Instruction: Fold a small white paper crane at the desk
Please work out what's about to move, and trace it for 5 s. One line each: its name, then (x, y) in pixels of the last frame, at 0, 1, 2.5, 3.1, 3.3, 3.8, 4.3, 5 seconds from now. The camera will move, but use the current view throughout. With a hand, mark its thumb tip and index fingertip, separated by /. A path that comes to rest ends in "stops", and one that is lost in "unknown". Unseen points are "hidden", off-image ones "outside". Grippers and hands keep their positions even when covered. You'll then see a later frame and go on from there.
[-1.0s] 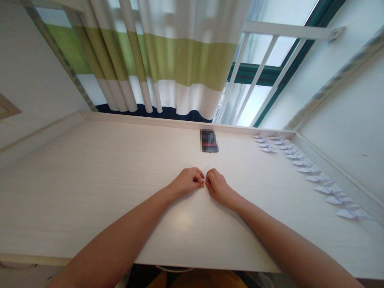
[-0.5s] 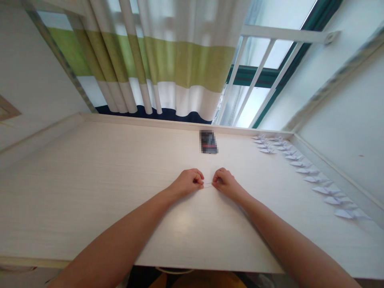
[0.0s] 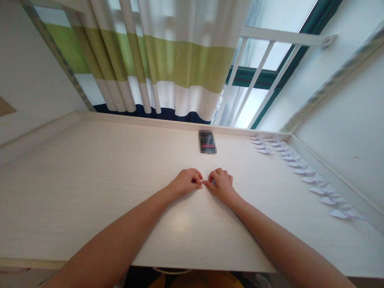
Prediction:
small white paper crane: (204, 184) (204, 184) (203, 185) (201, 184) (200, 182) (201, 184) (198, 179) (203, 187)
left hand: (202, 186)/(202, 188) (200, 187)/(202, 186) (199, 188)/(204, 186) (198, 182)/(203, 182) (198, 178)/(203, 177) (202, 187)/(205, 180) (199, 182)/(201, 176) (202, 182)/(204, 183)
right hand: (204, 180)/(209, 182) (208, 182)/(209, 183) (210, 182)/(206, 183) (206, 189)/(206, 191) (207, 189)/(206, 191) (206, 190)/(207, 192) (202, 199)/(200, 197) (211, 185)/(206, 184)

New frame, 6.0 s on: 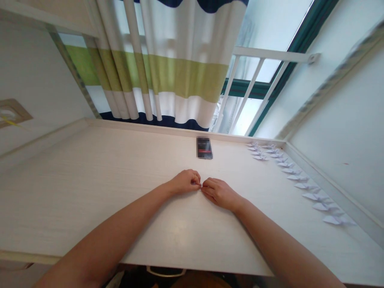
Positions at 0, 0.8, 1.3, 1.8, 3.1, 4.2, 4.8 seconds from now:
right hand: (203, 191)/(202, 192) (205, 187)/(203, 190) (204, 186)/(204, 190) (204, 185)/(206, 188) (205, 185)/(206, 188) (212, 187)/(210, 186) (204, 186)/(206, 186)

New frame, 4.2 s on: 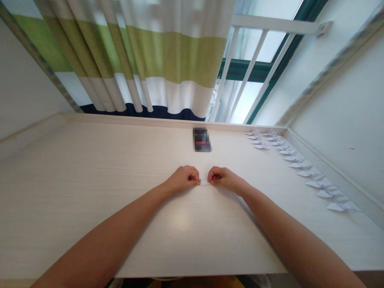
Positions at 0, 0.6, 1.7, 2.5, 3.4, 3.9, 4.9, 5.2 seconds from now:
small white paper crane: (204, 182) (202, 183) (205, 181) (196, 181) (202, 170) (197, 168) (201, 168) (201, 167)
left hand: (200, 183)/(199, 185) (200, 183)/(199, 185) (197, 184)/(200, 179) (195, 165)/(194, 167) (199, 171)/(195, 170) (197, 164)/(193, 164) (202, 170)/(199, 172) (202, 170)/(199, 172)
right hand: (212, 182)/(210, 181) (203, 182)/(205, 181) (211, 174)/(211, 175) (203, 183)/(198, 176) (204, 175)/(207, 163) (202, 170)/(201, 170) (205, 171)/(206, 170) (205, 170)/(206, 170)

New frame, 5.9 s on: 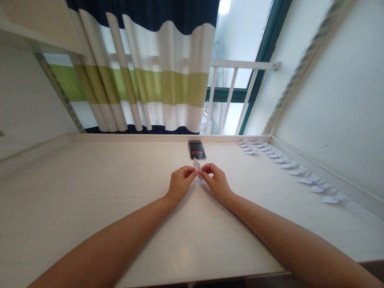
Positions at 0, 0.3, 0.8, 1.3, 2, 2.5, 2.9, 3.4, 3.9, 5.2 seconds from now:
right hand: (201, 171)/(202, 171) (200, 172)/(201, 174) (200, 174)/(199, 177) (199, 175)/(194, 173) (199, 177)/(192, 176) (200, 172)/(200, 167) (199, 172)/(199, 172) (200, 172)/(199, 173) (201, 171)/(199, 172) (201, 172)/(200, 169)

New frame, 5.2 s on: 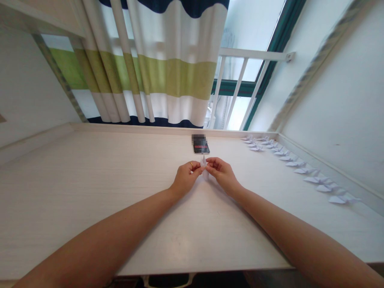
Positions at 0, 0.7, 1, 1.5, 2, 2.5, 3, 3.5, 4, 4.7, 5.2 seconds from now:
small white paper crane: (205, 167) (205, 171) (204, 172) (201, 172) (203, 178) (202, 181) (202, 181) (201, 178) (203, 181) stops
left hand: (204, 167)/(205, 170) (204, 168)/(201, 173) (206, 165)/(206, 169) (206, 166)/(203, 170) (209, 172)/(205, 176) (210, 179)/(206, 181) (210, 181)/(206, 182) (209, 179)/(203, 178) (212, 179)/(205, 178) stops
right hand: (205, 167)/(205, 163) (206, 168)/(205, 171) (206, 166)/(204, 167) (203, 170)/(204, 169) (208, 172)/(212, 171) (212, 175)/(212, 174) (216, 172)/(214, 172) (215, 162)/(216, 164) (208, 173)/(211, 175) (207, 174)/(211, 177) (214, 172)/(214, 174)

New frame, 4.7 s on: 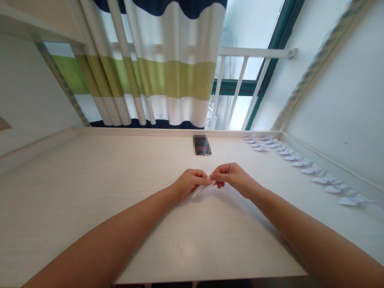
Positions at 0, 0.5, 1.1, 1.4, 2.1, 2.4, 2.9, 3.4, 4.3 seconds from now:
small white paper crane: (205, 186) (204, 186) (204, 177) (208, 177) (209, 174) (209, 176) stops
left hand: (213, 182)/(208, 182) (214, 182)/(208, 182) (208, 171)/(205, 175) (209, 172)/(207, 171) (205, 172)/(207, 166) (206, 175)/(206, 167) (208, 173)/(205, 171) (208, 172)/(205, 171) (207, 174)/(200, 162)
right hand: (209, 177)/(212, 180) (215, 174)/(215, 176) (204, 177)/(210, 179) (208, 175)/(213, 176) (213, 174)/(210, 168) (210, 176)/(210, 169) (210, 174)/(212, 174) (211, 170)/(212, 173) (208, 172)/(214, 167)

